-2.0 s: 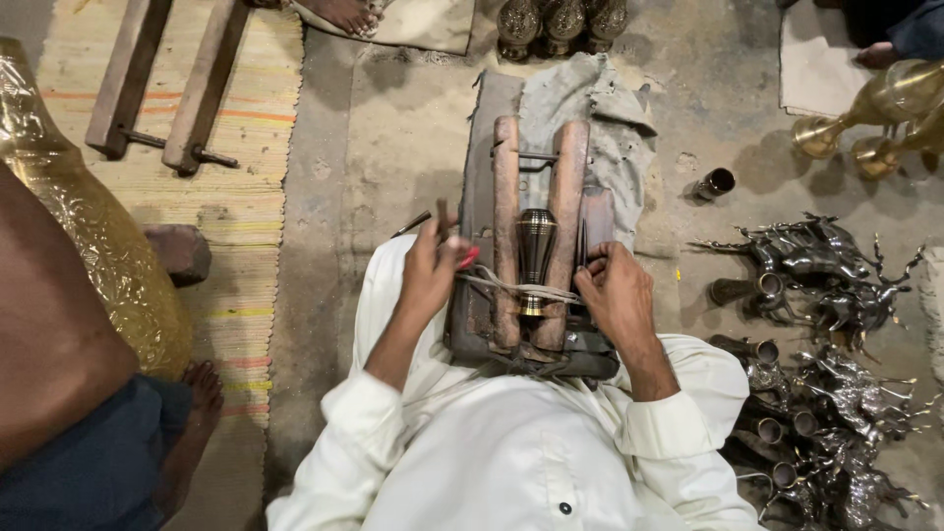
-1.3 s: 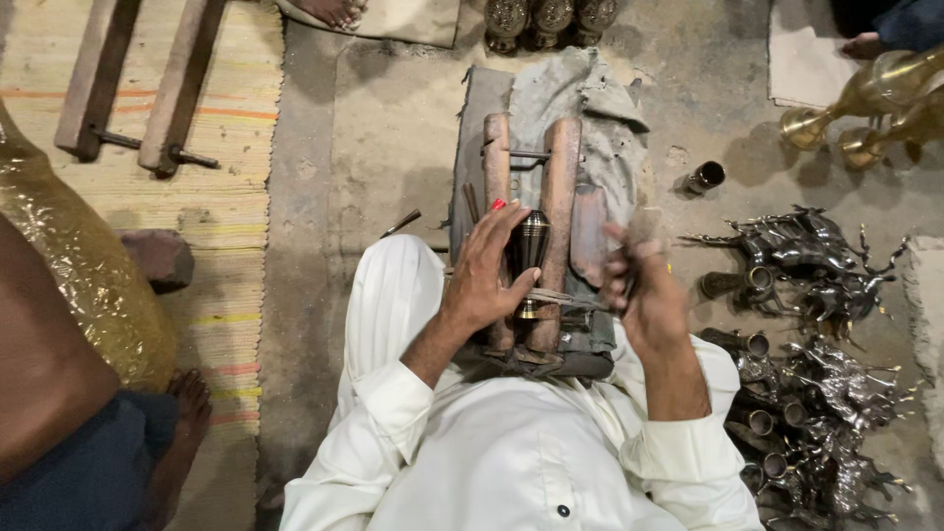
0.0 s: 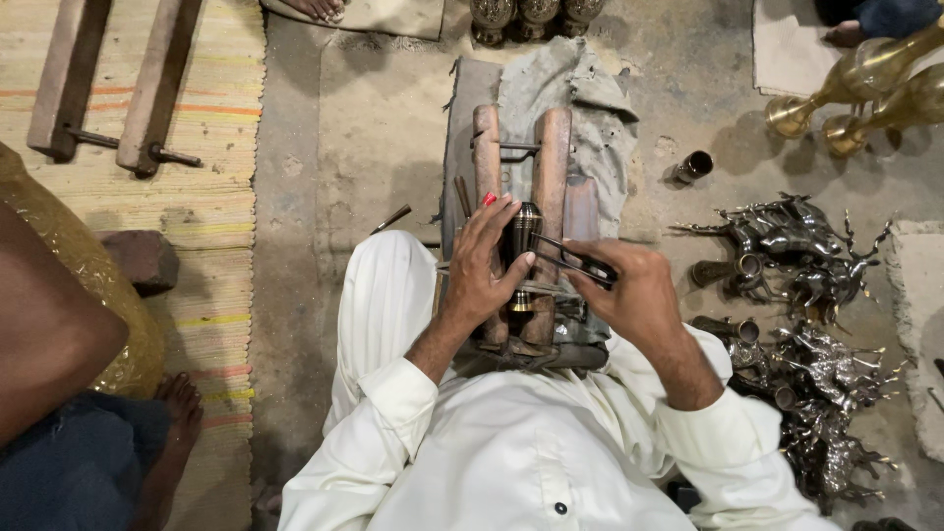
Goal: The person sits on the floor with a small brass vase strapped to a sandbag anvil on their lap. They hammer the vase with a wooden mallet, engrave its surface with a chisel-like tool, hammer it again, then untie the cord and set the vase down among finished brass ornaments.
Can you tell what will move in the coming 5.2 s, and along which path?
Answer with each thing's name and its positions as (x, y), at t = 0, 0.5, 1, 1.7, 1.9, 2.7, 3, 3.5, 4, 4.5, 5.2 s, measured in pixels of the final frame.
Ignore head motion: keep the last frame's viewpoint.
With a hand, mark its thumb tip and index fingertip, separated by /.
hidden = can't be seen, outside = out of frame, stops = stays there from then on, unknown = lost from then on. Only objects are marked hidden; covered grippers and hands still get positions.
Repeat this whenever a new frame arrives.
metal divider compass: (577, 260) (560, 264) (554, 258) (566, 263) (563, 257) (554, 249) (556, 247) (558, 245) (576, 259) (561, 251) (556, 253)
left hand: (531, 254)/(514, 203) (527, 276)/(531, 244) (531, 268)/(534, 242) (534, 265)/(526, 225) (531, 257)/(509, 204) (542, 253)/(518, 197) (536, 254)/(515, 197) (541, 250)/(522, 201) (536, 246)/(521, 201) (540, 244)/(524, 198) (520, 264)/(523, 201)
right hand: (569, 274)/(567, 244) (568, 279)/(561, 267) (569, 276)/(566, 265) (565, 273)/(551, 252) (564, 270)/(558, 246) (571, 262)/(550, 243) (559, 261)/(557, 250) (561, 262)/(562, 240) (566, 270)/(573, 249) (565, 268)/(576, 245) (579, 257)/(569, 254)

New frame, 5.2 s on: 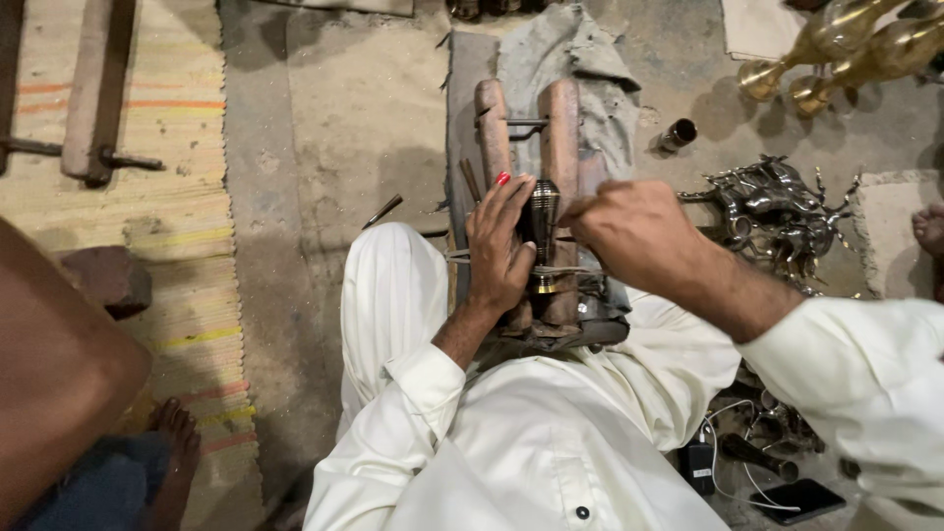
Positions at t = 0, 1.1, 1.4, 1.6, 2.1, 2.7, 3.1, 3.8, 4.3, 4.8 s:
small dark brass vase: (541, 230) (531, 236) (531, 234) (529, 234) (527, 235) (529, 236) (523, 243) (525, 244) (527, 243) (533, 240)
metal divider compass: (566, 233) (556, 230) (564, 230) (569, 231) (557, 218) (594, 224) (589, 244) (578, 243) (587, 237) (595, 232)
left hand: (529, 247)/(528, 181) (536, 232)/(516, 191) (522, 229)/(515, 183) (519, 234)/(515, 182) (512, 242)/(511, 184) (546, 243)/(532, 177) (535, 247)/(512, 187) (538, 247)/(512, 189) (543, 246)/(517, 189) (547, 248)/(530, 185)
right hand: (591, 234)/(581, 233) (587, 238)/(569, 238) (582, 237)/(572, 231) (587, 240)/(564, 221) (580, 228)/(556, 223) (596, 232)/(591, 219) (586, 247)/(581, 232) (571, 254)/(572, 238) (568, 254)/(564, 249) (594, 237)/(595, 218)

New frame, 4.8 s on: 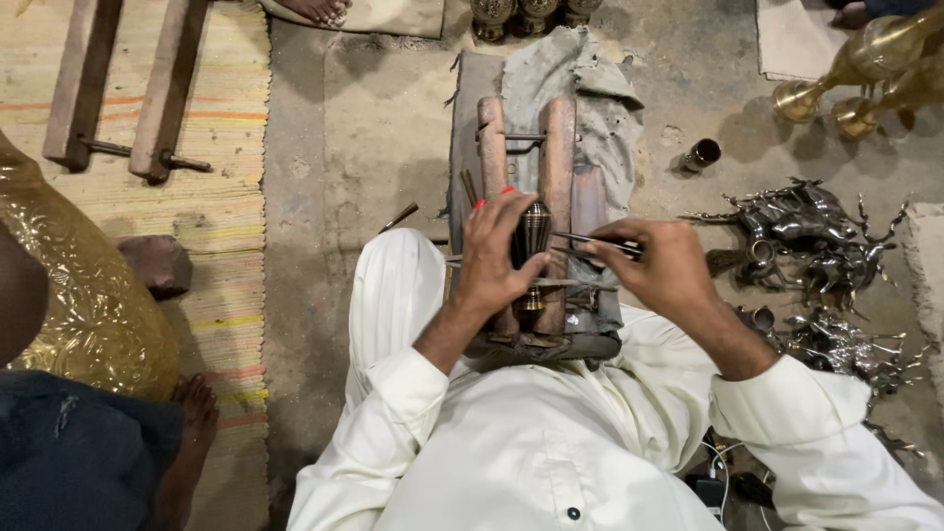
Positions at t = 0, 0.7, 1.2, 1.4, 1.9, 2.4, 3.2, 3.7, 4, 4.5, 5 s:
metal divider compass: (593, 245) (578, 251) (568, 251) (569, 253) (561, 250) (598, 233) (589, 257) (585, 258) (580, 256) (567, 257) (572, 259)
left hand: (547, 258)/(531, 196) (545, 263)/(517, 195) (527, 248)/(523, 198) (527, 250)/(525, 200) (528, 248)/(527, 202) (533, 225)/(525, 188) (525, 233)/(521, 204) (537, 253)/(529, 196) (532, 253)/(525, 197) (528, 246)/(536, 239) (534, 252)/(538, 240)
right hand: (591, 249)/(594, 231) (578, 261)/(580, 245) (572, 255)/(562, 243) (573, 258)/(564, 244) (579, 256)/(562, 243) (595, 242)/(600, 228) (585, 269)/(585, 239) (579, 270)/(582, 242) (576, 271)/(574, 245) (574, 278)/(566, 265) (575, 277)/(568, 246)

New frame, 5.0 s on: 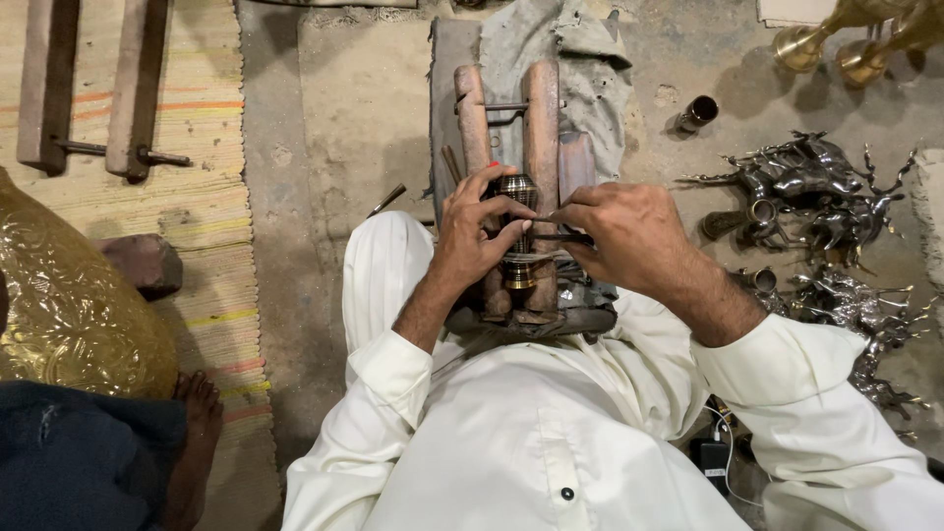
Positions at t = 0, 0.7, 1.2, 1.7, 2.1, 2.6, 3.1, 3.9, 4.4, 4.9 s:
small dark brass vase: (518, 229) (519, 229) (521, 228) (525, 228) (525, 226) (525, 226) (528, 228) (527, 207) (526, 228) (523, 230)
metal divider compass: (563, 232) (565, 232) (568, 230) (538, 223) (548, 224) (555, 216) (571, 219) (530, 216) (548, 228) (548, 232)
left hand: (525, 226)/(528, 214) (527, 247)/(530, 218) (530, 246)/(533, 210) (513, 244)/(513, 173) (535, 232)/(514, 169) (501, 207)/(515, 168) stops
right hand: (568, 250)/(558, 218) (560, 250)/(560, 221) (566, 248)/(565, 219) (540, 233)/(562, 224) (552, 232)/(555, 218) (566, 219)/(551, 217) (570, 233)/(567, 213) (544, 264)/(536, 248) (575, 238)/(561, 230) (556, 248)/(567, 238)

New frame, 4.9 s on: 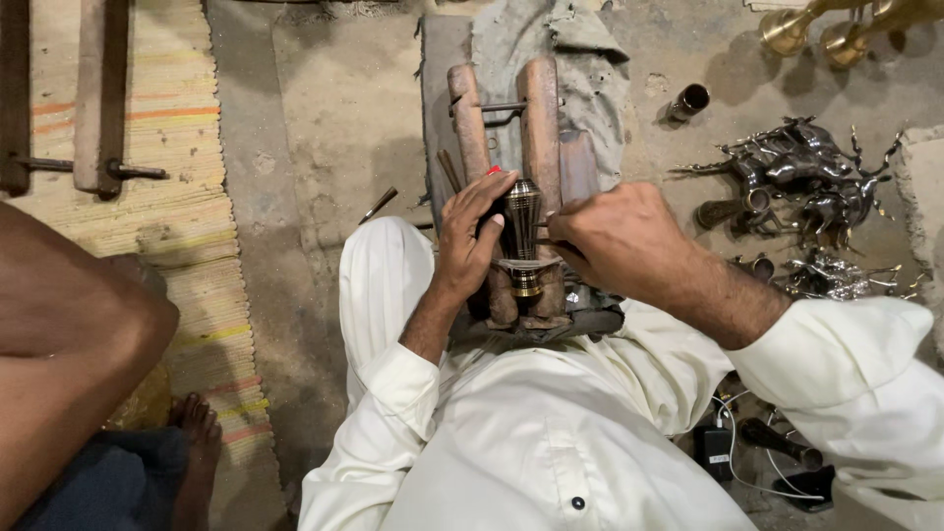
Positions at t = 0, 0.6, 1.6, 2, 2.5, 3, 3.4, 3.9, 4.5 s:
metal divider compass: (550, 235) hidden (478, 265) (572, 233) (613, 195) (582, 216) (561, 211) (579, 218) (629, 215)
left hand: (499, 217)/(513, 176) (506, 215)/(517, 173) (504, 215)/(517, 174) (503, 220)/(511, 176) (530, 231)/(510, 181) (529, 228)/(512, 183) (528, 227)/(513, 183) (523, 207)/(513, 176) (505, 206)/(504, 181)
right hand: (559, 251)/(570, 240) (557, 234)/(562, 232) (567, 249)/(569, 237) (565, 241)/(551, 221) (564, 254)/(564, 218) (562, 247)/(566, 241) (558, 232)/(571, 260) (560, 227)/(571, 250) (596, 241)/(586, 237)

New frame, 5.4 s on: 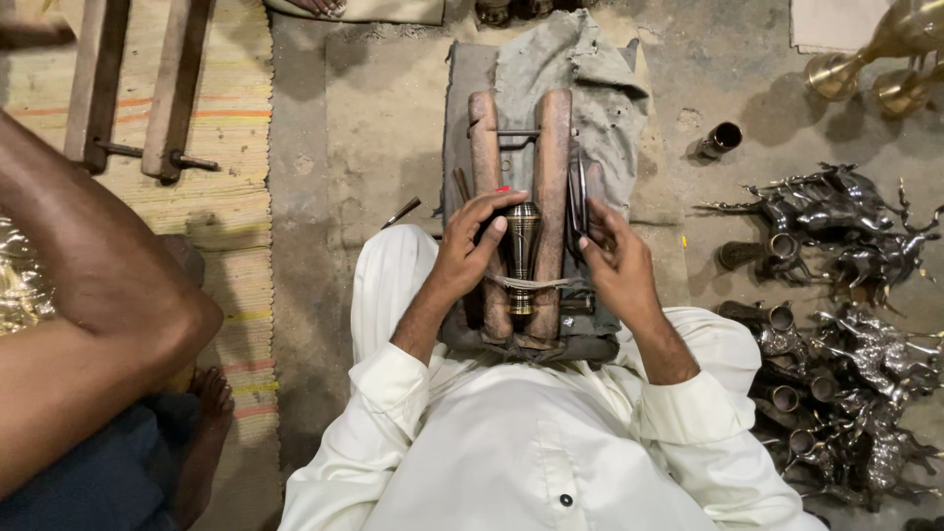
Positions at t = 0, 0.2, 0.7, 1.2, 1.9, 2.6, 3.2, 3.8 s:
thin engraving chisel: (462, 183) (462, 183) (462, 183) (454, 194) (456, 189) (455, 195) (421, 199) (470, 201)
left hand: (507, 218)/(519, 196) (499, 220)/(508, 196) (477, 184)/(457, 169) (475, 188)/(462, 148) (473, 201)/(466, 146) (475, 189)/(468, 160) (418, 188)/(417, 169) (495, 217)/(485, 190)
right hand: (585, 242)/(593, 200) (588, 251)/(592, 218) (561, 292)/(572, 265) (563, 289)/(574, 263) (506, 224)/(524, 197) (533, 206)/(531, 191) (549, 192)/(544, 171) (569, 275)/(568, 274)

